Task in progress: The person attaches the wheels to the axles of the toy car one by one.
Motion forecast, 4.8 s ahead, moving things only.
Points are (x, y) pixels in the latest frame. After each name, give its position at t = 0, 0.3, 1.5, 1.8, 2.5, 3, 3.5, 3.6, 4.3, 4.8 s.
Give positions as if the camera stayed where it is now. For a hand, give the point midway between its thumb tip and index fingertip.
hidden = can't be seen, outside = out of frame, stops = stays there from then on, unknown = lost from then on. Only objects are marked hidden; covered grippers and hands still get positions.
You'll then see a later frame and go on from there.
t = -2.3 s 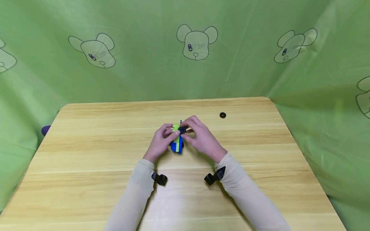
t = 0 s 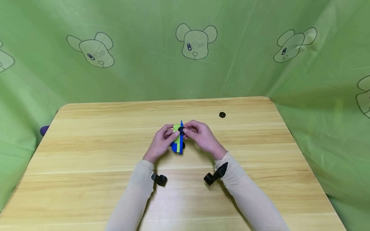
right hand: (192, 129) (193, 128) (198, 127) (203, 127) (223, 119) (230, 115) stops

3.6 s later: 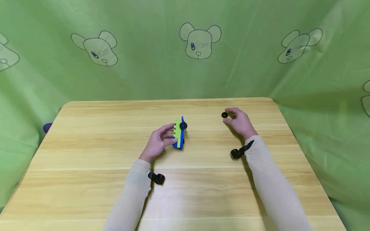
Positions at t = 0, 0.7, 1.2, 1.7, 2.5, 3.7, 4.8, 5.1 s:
black toy wheel: (225, 115) (225, 116) (226, 116) (224, 118) (218, 120) (211, 126) (198, 135) (193, 138)
right hand: (233, 114) (232, 115) (233, 116) (232, 118) (226, 120) (220, 127) (206, 136) (202, 138)

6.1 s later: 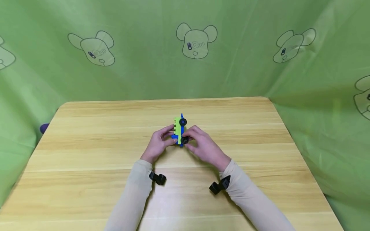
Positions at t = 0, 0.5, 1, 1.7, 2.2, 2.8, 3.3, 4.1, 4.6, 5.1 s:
right hand: (193, 141) (193, 142) (192, 141) (192, 137) (193, 136) (193, 138) (193, 138) (194, 139) (195, 137) (204, 122)

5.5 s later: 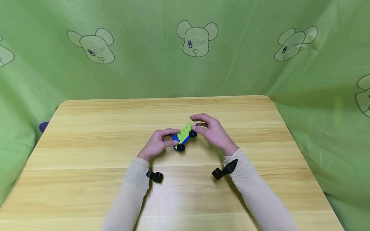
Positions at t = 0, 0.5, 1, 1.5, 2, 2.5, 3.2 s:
blue and green toy car: (184, 135) (185, 137) (183, 137) (182, 137) (183, 129) (182, 125) (180, 116)
black toy wheel: (193, 133) (194, 138) (193, 140) (192, 141) (193, 134) (192, 130) (188, 122)
black toy wheel: (180, 148) (180, 149) (176, 147) (174, 146) (175, 137) (174, 133) (172, 122)
left hand: (189, 136) (189, 138) (186, 135) (186, 134) (180, 130) (179, 126) (178, 116)
right hand: (200, 122) (199, 128) (200, 130) (200, 131) (203, 125) (201, 121) (199, 114)

